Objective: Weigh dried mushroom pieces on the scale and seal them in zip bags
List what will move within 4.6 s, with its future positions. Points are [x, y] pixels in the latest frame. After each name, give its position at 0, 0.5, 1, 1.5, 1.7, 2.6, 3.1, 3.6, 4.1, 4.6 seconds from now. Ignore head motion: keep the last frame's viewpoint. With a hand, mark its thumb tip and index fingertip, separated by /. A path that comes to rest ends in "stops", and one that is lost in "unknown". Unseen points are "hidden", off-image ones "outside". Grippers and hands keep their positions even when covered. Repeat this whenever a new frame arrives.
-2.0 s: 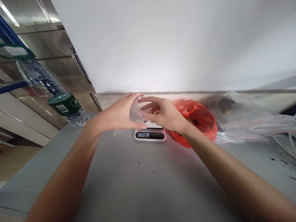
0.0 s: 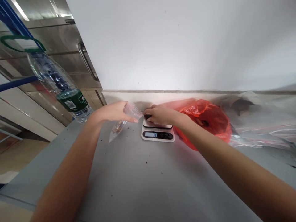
clear zip bag: [124, 122] [131, 124] [140, 120] [173, 120] [180, 122] [181, 110] [171, 113] [173, 109] [173, 114] [175, 118]
bunch of dried mushroom pieces: [148, 116] [124, 130] [137, 129] [174, 136] [184, 137] [182, 126] [171, 127] [172, 122] [171, 127] [172, 132]
left hand: [140, 121]/[131, 111] [148, 128]/[147, 114] [154, 119]/[153, 104] [183, 118]/[178, 97] [183, 116]/[176, 100] [176, 99]/[163, 103] [171, 93]/[162, 96] [164, 91]/[160, 95] [172, 93]/[166, 96] [174, 99]/[169, 104]
right hand: [150, 119]/[144, 119] [155, 113]/[141, 108] [162, 100]/[155, 101] [192, 103]/[202, 107] [191, 102]/[207, 106] [197, 88]/[219, 91] [191, 106]/[197, 109] [195, 106]/[202, 109] [190, 110]/[204, 114] [188, 110]/[195, 115]

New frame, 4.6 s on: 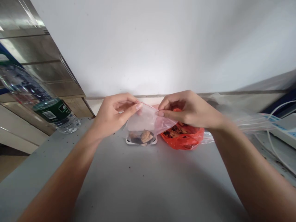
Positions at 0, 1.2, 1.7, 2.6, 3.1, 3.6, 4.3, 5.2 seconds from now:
clear zip bag: [146, 123] [145, 123] [147, 126] [145, 122] [146, 110] [170, 122] [259, 75] [217, 115]
bunch of dried mushroom pieces: [143, 136] [147, 134] [149, 138] [146, 135] [146, 125] [154, 127] [235, 77] [203, 107]
left hand: [143, 106]/[141, 111] [143, 107]/[144, 111] [145, 109]/[145, 115] [140, 105]/[140, 111] [149, 115]/[146, 105] [156, 117]/[153, 100] [177, 120]/[173, 117] [194, 130]/[193, 128]
right hand: [156, 115]/[163, 119] [153, 112]/[162, 119] [153, 114]/[158, 119] [153, 114]/[162, 120] [161, 107]/[176, 113] [182, 119]/[175, 115] [273, 66]/[282, 60] [227, 103]/[223, 107]

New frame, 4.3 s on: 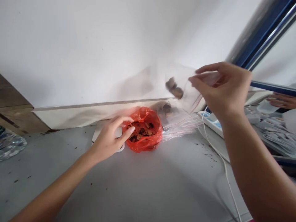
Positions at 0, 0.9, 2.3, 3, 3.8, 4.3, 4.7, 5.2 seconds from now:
clear zip bag: [185, 88] [171, 117] stops
bunch of dried mushroom pieces: [174, 88] [162, 112] stops
left hand: [134, 127]/[133, 124] [151, 134]/[152, 132] [107, 153]/[103, 163] [107, 154]/[102, 163] unknown
right hand: [189, 82]/[192, 78] [171, 108]/[171, 111] [150, 135]/[146, 139] [151, 134]/[148, 139] [150, 135]/[147, 140] [149, 135]/[147, 140] [149, 135]/[148, 141] [149, 135]/[145, 136]

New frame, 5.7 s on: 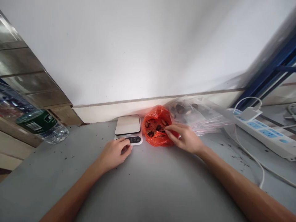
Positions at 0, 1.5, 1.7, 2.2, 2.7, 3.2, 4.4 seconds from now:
clear zip bag: [190, 115] [188, 116] [182, 106] [134, 118] [130, 129] [129, 130] [136, 121]
bunch of dried mushroom pieces: [179, 109] [174, 113] [175, 98] [124, 124] [124, 133] [125, 139] hidden
left hand: [129, 145]/[125, 153] [171, 138]/[173, 138] [156, 115]/[158, 109] [121, 108]/[121, 106] [136, 115]/[130, 122] [141, 128]/[138, 134] [131, 110]/[134, 113]
right hand: [166, 130]/[163, 133] [186, 113]/[187, 118] [185, 101]/[184, 105] [140, 109]/[143, 103] [142, 126]/[151, 129] [136, 123]/[148, 124] [140, 125]/[137, 116]

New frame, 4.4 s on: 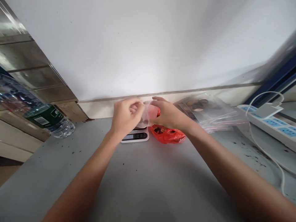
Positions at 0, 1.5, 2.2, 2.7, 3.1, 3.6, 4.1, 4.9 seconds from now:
clear zip bag: [144, 115] [181, 89] [123, 111] [89, 134] [103, 133] [112, 132] stops
clear zip bag: hidden hidden hidden hidden hidden [212, 110] [212, 110] [146, 112]
bunch of dried mushroom pieces: hidden hidden hidden hidden hidden [200, 106] [200, 106] [135, 116]
left hand: [139, 105]/[142, 108] [162, 83]/[160, 85] [114, 103]/[112, 105] [88, 127]/[93, 127] [101, 130]/[106, 131] [164, 124]/[165, 124] [167, 127]/[169, 127] [135, 98]/[134, 100]
right hand: [147, 120]/[143, 111] [177, 110]/[184, 111] [136, 108]/[142, 110] [106, 136]/[108, 139] [114, 139]/[111, 139] unknown

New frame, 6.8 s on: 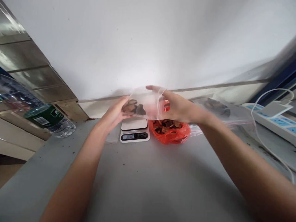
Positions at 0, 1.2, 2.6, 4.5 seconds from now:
clear zip bag: [144, 104] [171, 86] [105, 130] [110, 129]
bunch of dried mushroom pieces: [133, 108] [169, 125] stops
left hand: [131, 96]/[135, 98] [161, 79]/[161, 80] [97, 132]/[97, 129] [167, 123]/[167, 130]

